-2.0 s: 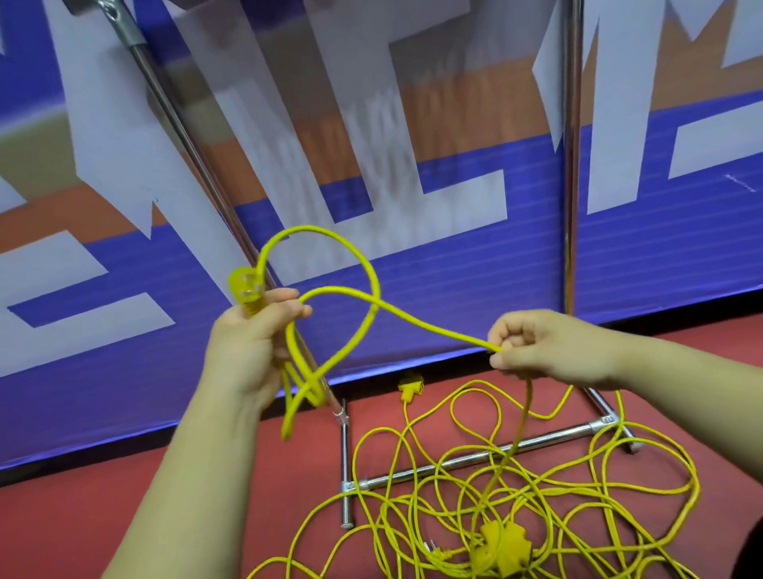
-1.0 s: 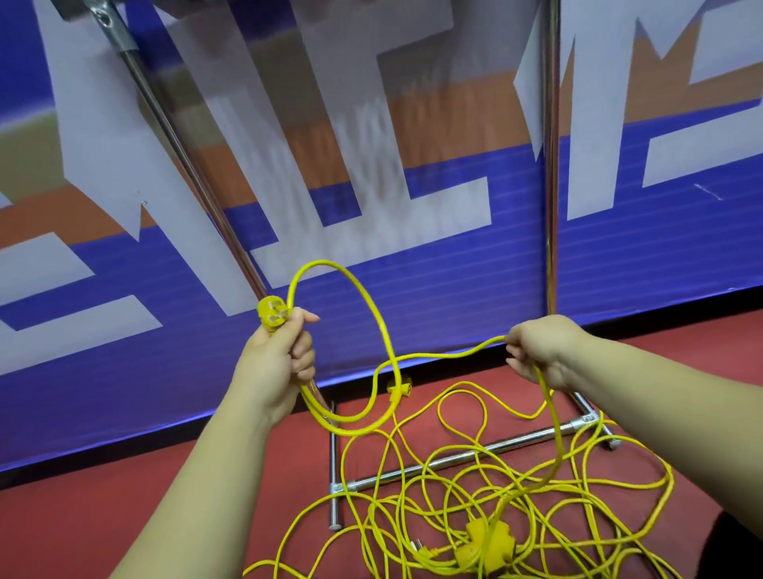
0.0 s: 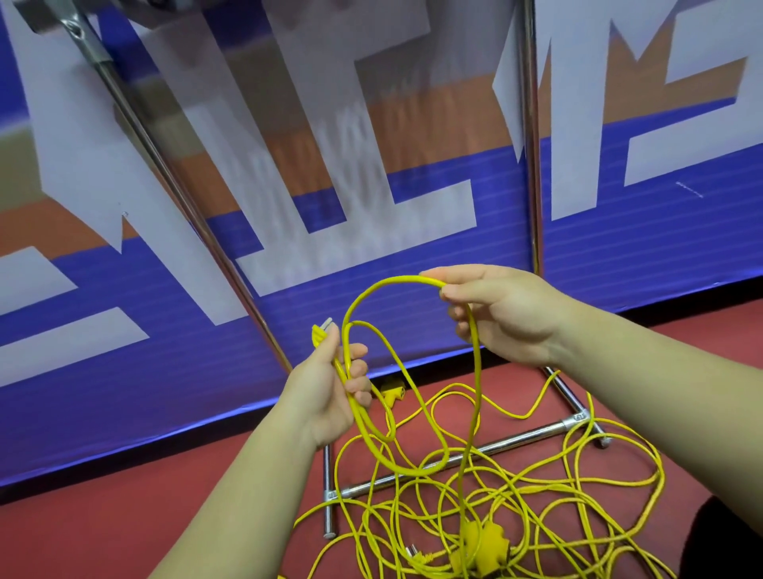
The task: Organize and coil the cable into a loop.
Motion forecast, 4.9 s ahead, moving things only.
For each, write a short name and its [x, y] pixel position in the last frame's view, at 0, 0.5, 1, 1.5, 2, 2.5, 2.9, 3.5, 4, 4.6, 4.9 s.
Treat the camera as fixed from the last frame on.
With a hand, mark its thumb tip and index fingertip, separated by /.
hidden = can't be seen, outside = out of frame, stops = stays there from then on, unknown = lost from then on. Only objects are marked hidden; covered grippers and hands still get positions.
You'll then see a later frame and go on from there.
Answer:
yellow extension cable: [355, 400] [366, 397] [348, 425] [344, 444] [348, 425] [392, 368] [378, 409] [354, 345] [328, 378] [317, 426] [407, 395]
left hand: [337, 320]/[366, 351] [327, 312]/[348, 331] [281, 296]/[291, 316] [319, 324]/[329, 337] [318, 323]/[351, 353] [365, 335]/[367, 367] [369, 323]/[383, 339] [290, 293]/[297, 297] [263, 307]/[273, 315] [299, 320]/[284, 332] [388, 354]/[381, 360]
right hand: [441, 294]/[420, 282] [397, 406]/[369, 394] [414, 426]/[418, 415] [400, 412]/[407, 405] [425, 323]/[430, 332] [443, 324]/[435, 327] [400, 344]/[404, 348] [409, 386]/[407, 379] [412, 377]/[412, 382] [440, 392]/[451, 401] [429, 348]/[437, 355]

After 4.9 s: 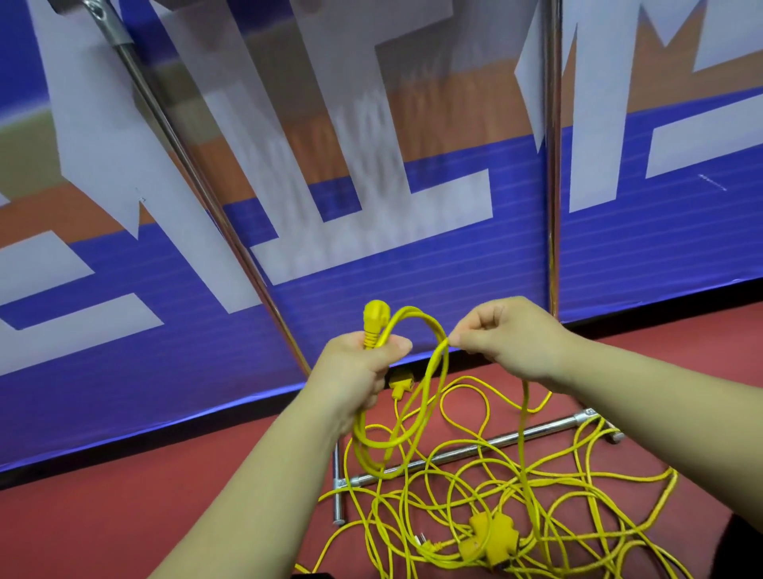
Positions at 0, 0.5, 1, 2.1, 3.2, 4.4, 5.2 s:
yellow extension cable: [427, 382] [425, 372] [334, 325] [353, 397] [428, 391] [434, 380] [353, 364]
left hand: [408, 341]/[401, 347] [413, 315]/[405, 324] [288, 276]/[277, 287] [325, 309]/[336, 317] [442, 355]/[456, 363] [420, 320]/[437, 328] [285, 294]/[300, 298]
right hand: [449, 336]/[457, 343] [459, 302]/[458, 309] [480, 354]/[471, 369] [528, 332]/[519, 333] [473, 323]/[481, 328] [470, 307]/[479, 321] [424, 397]/[425, 401]

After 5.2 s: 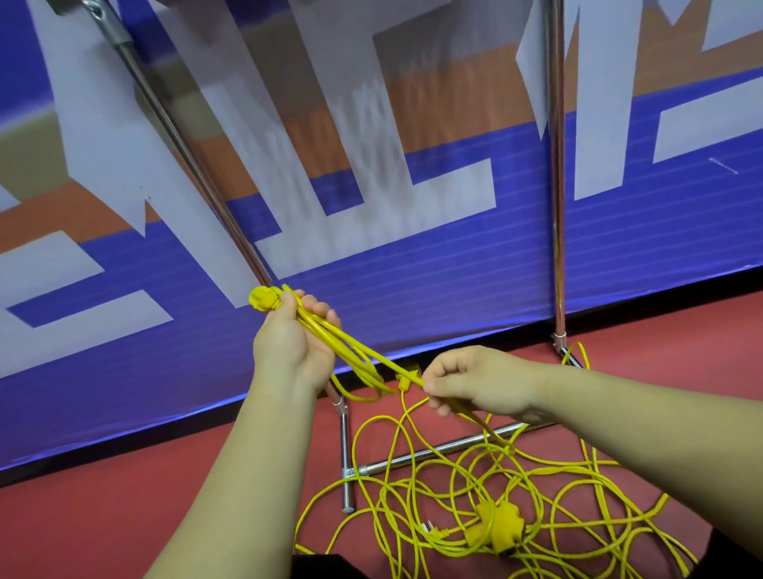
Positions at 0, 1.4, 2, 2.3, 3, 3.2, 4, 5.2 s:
yellow extension cable: [355, 356] [412, 349] [325, 327] [323, 346] [356, 354] [343, 363] [330, 369] [344, 384]
left hand: [288, 289]/[301, 292] [413, 323]/[418, 314] [281, 287]/[279, 286] [277, 298]/[287, 304] [323, 299]/[328, 307] [323, 310]/[327, 319] [289, 302]/[299, 308] [294, 310]/[308, 317]
right hand: [426, 387]/[427, 392] [460, 305]/[464, 305] [477, 370]/[478, 361] [486, 355]/[485, 360] [490, 322]/[483, 333] [489, 313]/[477, 339] [530, 361]/[538, 368] [495, 374]/[519, 378]

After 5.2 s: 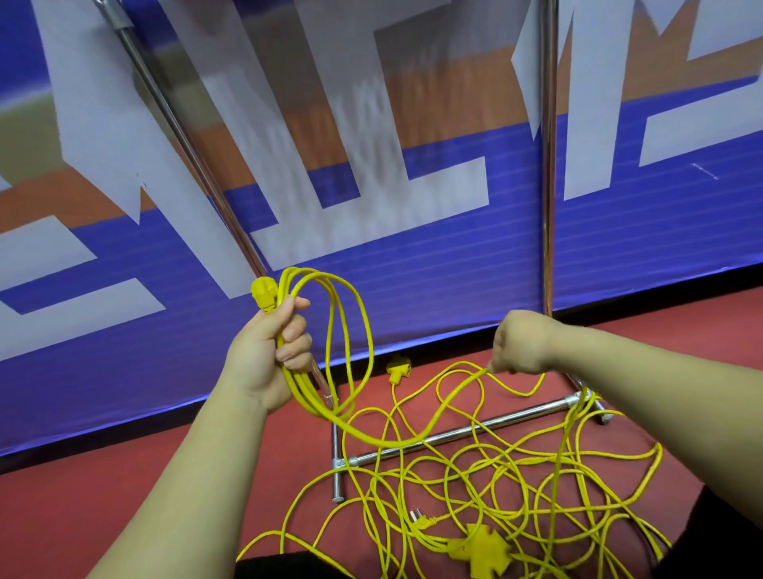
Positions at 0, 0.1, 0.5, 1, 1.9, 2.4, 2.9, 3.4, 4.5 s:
yellow extension cable: [340, 370] [345, 373] [419, 370] [428, 359] [448, 377] [450, 376] [379, 352] [357, 360] [395, 352]
left hand: [293, 297]/[306, 304] [290, 293]/[302, 298] [370, 331]/[378, 338] [426, 355]/[415, 364] [452, 344]/[461, 344] [448, 333]/[458, 338] [339, 277]/[349, 280] [305, 280]/[317, 281] [345, 270]/[360, 275]
right hand: [485, 364]/[508, 368] [494, 357]/[515, 363] [480, 306]/[485, 312] [467, 298]/[464, 298] [447, 296]/[455, 297] [453, 289]/[462, 293] [414, 372]/[413, 379] [408, 438]/[404, 425] [415, 330]/[454, 294]

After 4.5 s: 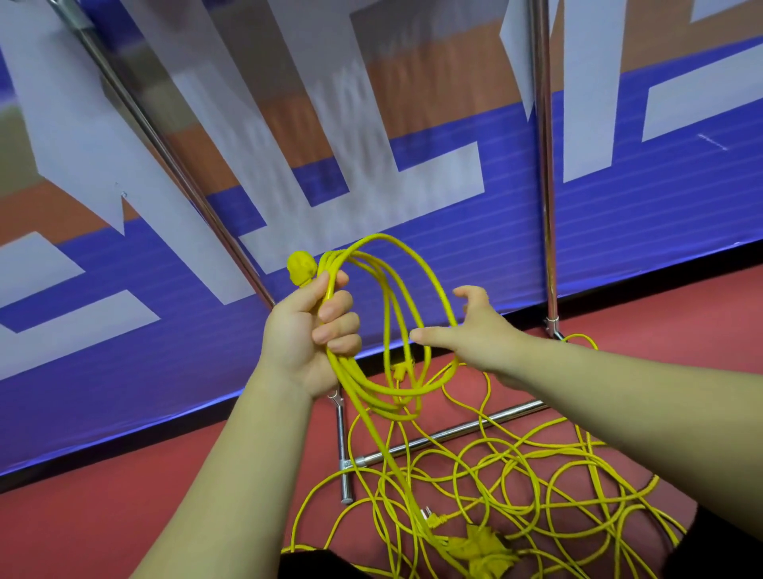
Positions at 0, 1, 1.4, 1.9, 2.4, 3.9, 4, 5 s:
yellow extension cable: [387, 358] [400, 393] [399, 395] [413, 434] [416, 432] [354, 373] [357, 374] [377, 343]
left hand: [330, 274]/[345, 279] [321, 306]/[318, 281] [331, 300]/[325, 308] [361, 306]/[359, 262] [370, 302]/[370, 268] [283, 277]/[293, 257] [278, 278]/[288, 258] [369, 308]/[367, 314]
right hand: [410, 332]/[450, 290] [458, 251]/[435, 239] [458, 254]/[435, 244] [431, 277]/[407, 257] [439, 263]/[424, 252] [397, 415]/[419, 401] [396, 437]/[410, 424] [416, 309]/[417, 304]

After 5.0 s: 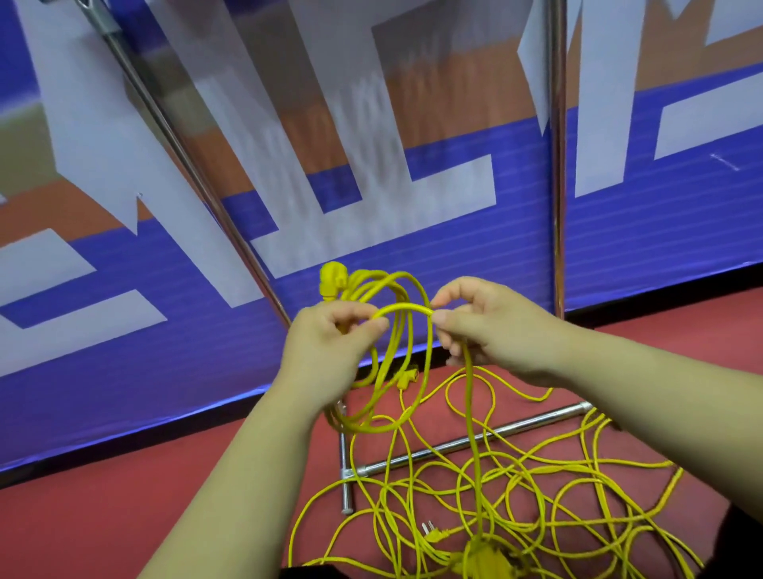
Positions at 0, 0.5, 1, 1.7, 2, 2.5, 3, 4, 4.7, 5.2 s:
yellow extension cable: [391, 352] [337, 333] [380, 346] [449, 375] [414, 337] [393, 339] [335, 351] [425, 377] [416, 366] [421, 403]
left hand: [384, 317]/[382, 322] [286, 276]/[279, 266] [362, 320]/[354, 304] [470, 336]/[458, 330] [395, 286]/[389, 282] [322, 279]/[316, 259] [284, 292]/[288, 272] [398, 303]/[387, 266] [381, 306]/[365, 249] [385, 316]/[366, 246]
right hand: [431, 319]/[433, 314] [454, 321]/[456, 329] [460, 283]/[464, 287] [462, 268]/[469, 272] [439, 342]/[438, 340] [426, 358]/[422, 372] [491, 360]/[488, 371] [454, 313]/[436, 303] [446, 330]/[454, 310] [454, 354]/[449, 323]

